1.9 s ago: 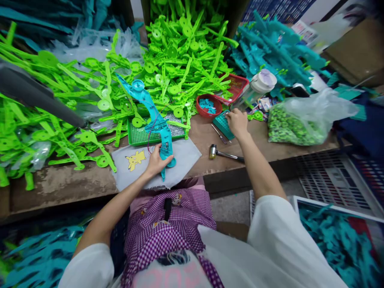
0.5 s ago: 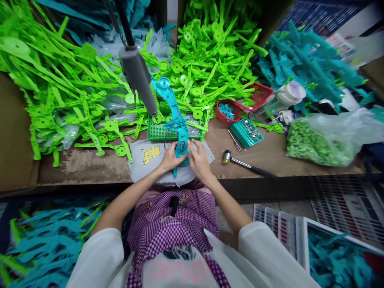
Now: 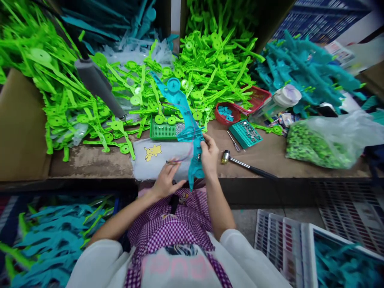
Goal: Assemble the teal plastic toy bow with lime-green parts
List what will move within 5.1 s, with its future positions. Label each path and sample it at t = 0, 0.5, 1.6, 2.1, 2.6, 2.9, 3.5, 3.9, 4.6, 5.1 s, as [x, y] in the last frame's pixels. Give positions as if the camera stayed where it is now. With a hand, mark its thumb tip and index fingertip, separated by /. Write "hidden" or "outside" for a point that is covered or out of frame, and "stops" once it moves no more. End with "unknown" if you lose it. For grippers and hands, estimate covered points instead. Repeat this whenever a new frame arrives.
teal plastic bow body: [190, 130] [178, 162] [182, 162] stops
thin red wire: [187, 155] [176, 174] [208, 156] [239, 157] [223, 150] [230, 152] [247, 159] [229, 183] [256, 167] [254, 170]
left hand: [182, 180]/[181, 163] [145, 162]/[143, 156] [156, 158]/[155, 156] [141, 180]/[143, 177] [178, 136]/[173, 142] [191, 163]/[197, 165] [193, 181]/[195, 175] [186, 181]/[188, 177] [180, 184]/[180, 188] [170, 168]/[167, 164]
right hand: [202, 143]/[200, 136] [189, 155]/[183, 154] [239, 146]/[231, 149] [286, 148]/[276, 150] [272, 159]/[272, 167] [201, 180]/[194, 178] [205, 172]/[203, 172] [190, 185]/[191, 186] [194, 187]/[191, 191] [194, 159]/[195, 163]

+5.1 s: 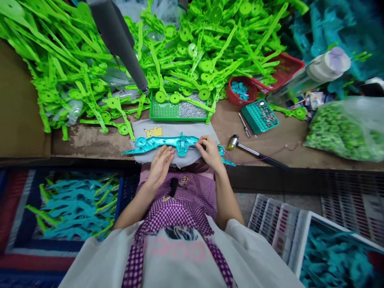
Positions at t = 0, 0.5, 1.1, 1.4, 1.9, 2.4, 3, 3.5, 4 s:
left hand: [170, 151]/[167, 147] [177, 142]/[176, 144] [182, 148]/[178, 145] [184, 149]/[176, 146] [186, 150]/[179, 143] [186, 151]/[184, 147] [181, 153]/[179, 150] [182, 153]/[180, 147] [182, 150]/[177, 143]
right hand: [196, 143]/[197, 147] [199, 148]/[199, 151] [191, 146]/[191, 150] [190, 146]/[190, 148] [191, 146]/[192, 150] [192, 148]/[192, 150] [189, 143]/[189, 147] [189, 146]/[188, 149] [190, 143]/[188, 146]

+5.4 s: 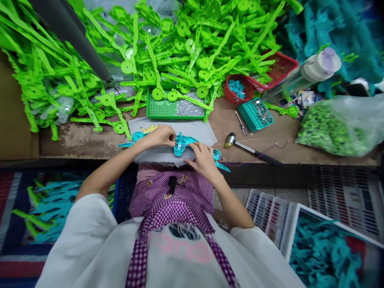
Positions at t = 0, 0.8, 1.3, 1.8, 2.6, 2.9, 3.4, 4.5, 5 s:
thin red wire: [255, 158] [249, 162] [250, 160] [246, 161] [238, 163] [241, 155] [246, 144] [148, 144] [154, 142]
left hand: [173, 145]/[172, 145] [164, 141]/[163, 135] [161, 141]/[162, 139] [159, 144]/[161, 144] [137, 144]/[134, 141] [138, 143]/[136, 139] [132, 141]/[132, 139] [88, 134]/[83, 138] [122, 133]/[116, 128]
right hand: [187, 156]/[188, 145] [181, 147]/[179, 147] [181, 154]/[180, 152] [182, 154]/[179, 151] [193, 152]/[193, 153] [207, 162]/[210, 158] [206, 144]/[208, 145] [183, 147]/[185, 144] [191, 145]/[192, 145]

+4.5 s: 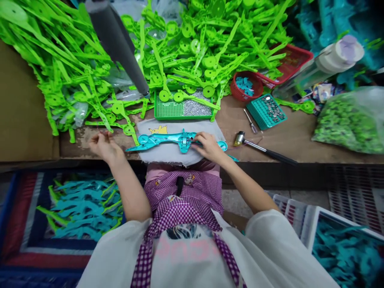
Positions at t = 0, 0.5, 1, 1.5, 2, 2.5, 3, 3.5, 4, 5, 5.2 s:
teal plastic bow body: [184, 141] [188, 141] [188, 139] [181, 137] [184, 142] [182, 141] [173, 140] [170, 143] stops
thin red wire: [156, 144] [162, 142] [177, 138] [159, 140] [141, 143] [141, 154] [168, 146] hidden hidden hidden hidden
lime-green bow limb: hidden hidden hidden hidden hidden hidden hidden hidden hidden [92, 124] [104, 133]
left hand: [101, 135]/[97, 139] [132, 134]/[127, 130] [169, 144]/[170, 138] [165, 136]/[167, 136] [128, 141]/[129, 142] [128, 161]/[130, 164] [134, 138]/[128, 136] [132, 146]/[131, 141] [120, 148]/[126, 140] [92, 130]/[91, 127] [94, 154]/[97, 148]
right hand: [191, 146]/[193, 143] [199, 144]/[199, 144] [201, 133]/[199, 133] [164, 130]/[160, 124] [173, 141]/[171, 137] [174, 143]/[173, 137] [170, 135]/[171, 138] [158, 120]/[157, 118] [143, 134]/[141, 134] [132, 157]/[130, 158] [146, 149]/[141, 138]

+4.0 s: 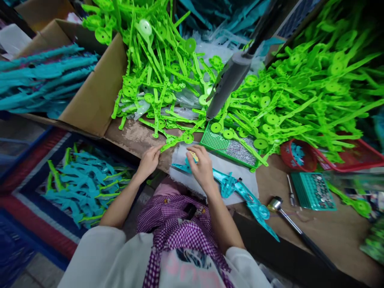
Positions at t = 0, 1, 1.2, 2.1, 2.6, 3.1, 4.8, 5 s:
teal plastic bow body: [227, 183] [227, 183] [227, 183] [229, 185] [229, 187] [235, 189] [241, 188] [241, 188]
lime-green bow limb: hidden [143, 120] [153, 135] [185, 152] [183, 153] [233, 166] stops
lime-green bow limb: [247, 147] [247, 147] [247, 147] [247, 147] [247, 147] [247, 147] [282, 162] [288, 169]
left hand: [158, 153]/[165, 148] [144, 127]/[143, 123] [139, 150]/[143, 146] [182, 171]/[183, 164] [181, 174]/[180, 169] [180, 174]/[180, 167] unknown
right hand: [192, 156]/[188, 154] [174, 173]/[170, 172] [190, 172]/[189, 160] [194, 160]/[194, 162] [187, 156]/[189, 161] [263, 160]/[262, 156] [282, 164]/[279, 165] [291, 174]/[282, 171]

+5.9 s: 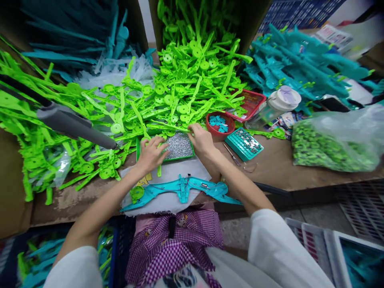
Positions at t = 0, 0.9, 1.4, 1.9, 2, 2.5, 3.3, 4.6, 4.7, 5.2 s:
thin red wire: hidden hidden hidden hidden hidden hidden hidden hidden [210, 169] [205, 177]
lime-green bow limb: [158, 156] [157, 145] stops
lime-green bow limb: hidden hidden hidden hidden hidden [232, 89] [220, 160] [293, 179] [269, 168] [222, 157]
left hand: [166, 148]/[167, 143] [165, 136]/[161, 128] [155, 128]/[149, 121] [156, 129]/[149, 119] [155, 130]/[147, 119] [149, 176]/[149, 171] [206, 161]/[205, 157] [214, 167]/[213, 171] [207, 161]/[205, 165] [206, 174]/[201, 168]
right hand: [189, 134]/[186, 131] [203, 131]/[202, 132] [175, 107]/[185, 99] [186, 123]/[184, 116] [187, 116]/[186, 111] [227, 102]/[228, 95] [235, 160]/[222, 152] [278, 188]/[271, 180] [262, 183]/[255, 176] [222, 164]/[223, 153]

